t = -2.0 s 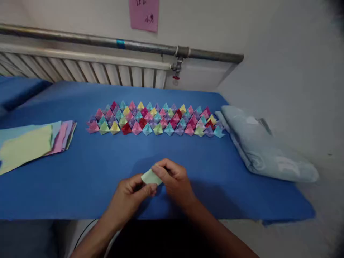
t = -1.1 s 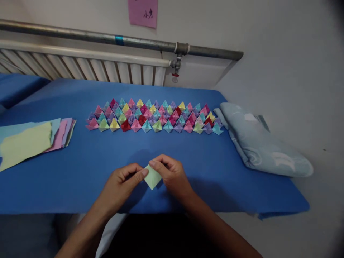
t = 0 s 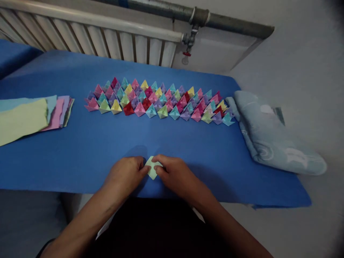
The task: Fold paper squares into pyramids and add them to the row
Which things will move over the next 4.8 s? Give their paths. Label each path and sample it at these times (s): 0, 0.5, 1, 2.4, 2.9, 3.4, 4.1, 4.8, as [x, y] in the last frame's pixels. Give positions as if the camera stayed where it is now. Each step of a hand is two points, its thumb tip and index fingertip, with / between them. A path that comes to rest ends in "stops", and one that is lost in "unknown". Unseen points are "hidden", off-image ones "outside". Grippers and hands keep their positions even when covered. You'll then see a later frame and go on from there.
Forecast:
left hand: [147, 165]/[140, 174] [149, 170]/[161, 167] [145, 174]/[156, 168] [148, 171]/[151, 172] [149, 170]/[153, 170] [151, 166]/[155, 163] [150, 161]/[156, 146] [142, 169]/[157, 164]
right hand: [158, 166]/[148, 162] [157, 166]/[152, 158] [159, 177]/[153, 168] [161, 172]/[156, 169] [163, 168]/[161, 171] [162, 164]/[160, 165] [161, 162]/[161, 163] [160, 162]/[163, 164]

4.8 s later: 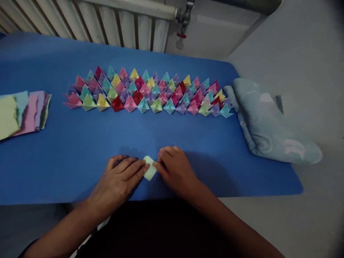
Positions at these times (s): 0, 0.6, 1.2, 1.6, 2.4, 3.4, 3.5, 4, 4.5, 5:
light green folded paper: [149, 168] [150, 170] [151, 159] [147, 161] [152, 170] [154, 170] [154, 170] [153, 171] stops
left hand: [135, 172]/[152, 165] [147, 161]/[153, 162] [150, 159]/[137, 160] [144, 162]/[145, 162] [144, 181]/[151, 171] [145, 175]/[155, 173] [145, 176]/[154, 174] [145, 176]/[154, 175] [143, 175]/[157, 169] [144, 172]/[153, 167]
right hand: [155, 161]/[159, 164] [161, 162]/[164, 162] [160, 165]/[161, 158] [160, 164]/[155, 166] [160, 174]/[152, 173] [162, 176]/[152, 174] [162, 176]/[152, 173] [161, 177]/[150, 173] [162, 177]/[154, 172] [161, 174]/[154, 170]

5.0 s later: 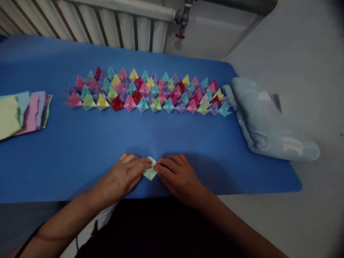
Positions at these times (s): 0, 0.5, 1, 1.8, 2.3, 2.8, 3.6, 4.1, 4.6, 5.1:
left hand: [143, 170]/[153, 165] [147, 174]/[155, 168] [149, 166]/[153, 163] [150, 160]/[150, 155] [149, 160]/[149, 152] [146, 160]/[148, 150] [143, 162]/[147, 152] [141, 164]/[142, 151] [142, 164]/[144, 151] [148, 168]/[152, 165]
right hand: [161, 172]/[154, 168] [161, 166]/[157, 168] [160, 162]/[157, 166] [160, 161]/[158, 165] [161, 162]/[162, 165] [155, 161]/[151, 166] [152, 163]/[152, 166] [151, 164]/[150, 163] [162, 162]/[161, 160] [162, 162]/[162, 162]

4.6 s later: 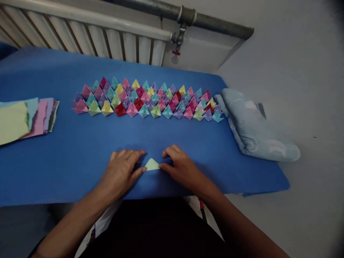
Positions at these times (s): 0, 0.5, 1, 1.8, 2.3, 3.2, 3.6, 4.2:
left hand: [144, 165]/[146, 154] [150, 169]/[153, 167] [151, 164]/[153, 164] [156, 159]/[155, 157] [154, 166]/[147, 154] [155, 170]/[148, 181] [152, 168]/[145, 179] [150, 160]/[146, 171]
right hand: [163, 164]/[162, 161] [163, 163]/[163, 163] [168, 161]/[167, 162] [162, 159]/[155, 159] [159, 166]/[155, 161] [155, 158]/[157, 168] [152, 161]/[153, 170] [152, 162]/[152, 156]

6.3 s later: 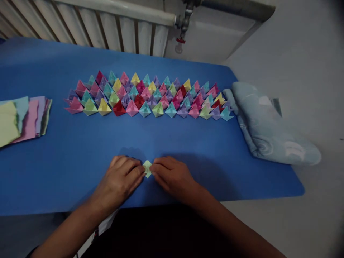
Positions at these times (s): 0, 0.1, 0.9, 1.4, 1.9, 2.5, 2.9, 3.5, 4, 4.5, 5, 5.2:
light green folded paper: [147, 168] [148, 169] [148, 169] [148, 168] [147, 169] [146, 169] [146, 168] [147, 169] [148, 169] [145, 171] [149, 163] [151, 162]
left hand: [143, 172]/[146, 169] [143, 172]/[146, 169] [143, 166]/[140, 171] [144, 164]/[138, 170] [143, 164]/[136, 169] [138, 165]/[129, 167] [142, 166]/[130, 166] [142, 166]/[130, 166] [141, 165]/[143, 157] [141, 171]/[143, 168] [151, 168]/[147, 160] [150, 165]/[145, 163]
right hand: [154, 171]/[150, 172] [154, 171]/[150, 172] [153, 166]/[153, 169] [153, 165]/[153, 167] [151, 165]/[154, 165] [149, 164]/[153, 164] [151, 164]/[154, 164] [159, 164]/[158, 166] [156, 164]/[158, 160] [163, 162]/[165, 158] [153, 164]/[155, 169] [150, 168]/[155, 171]

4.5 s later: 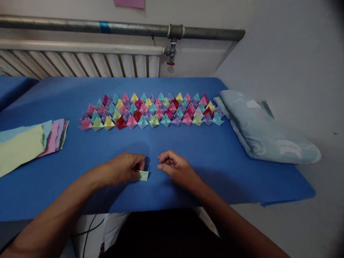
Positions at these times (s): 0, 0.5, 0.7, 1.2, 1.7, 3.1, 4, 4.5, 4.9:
light green folded paper: [143, 176] [145, 167] [146, 166] [149, 167] [148, 174] [148, 171] stops
left hand: [139, 176]/[142, 173] [146, 170]/[143, 165] [145, 168]/[141, 167] [142, 170]/[146, 169] [142, 180]/[147, 176] [144, 170]/[143, 174] [145, 169]/[143, 174] [141, 170]/[139, 173] [140, 172]/[139, 173]
right hand: [158, 166]/[161, 163] [148, 168]/[150, 172] [146, 171]/[150, 174] [154, 169]/[153, 172] [155, 178]/[150, 175] [153, 169]/[155, 174] [150, 170]/[155, 172] stops

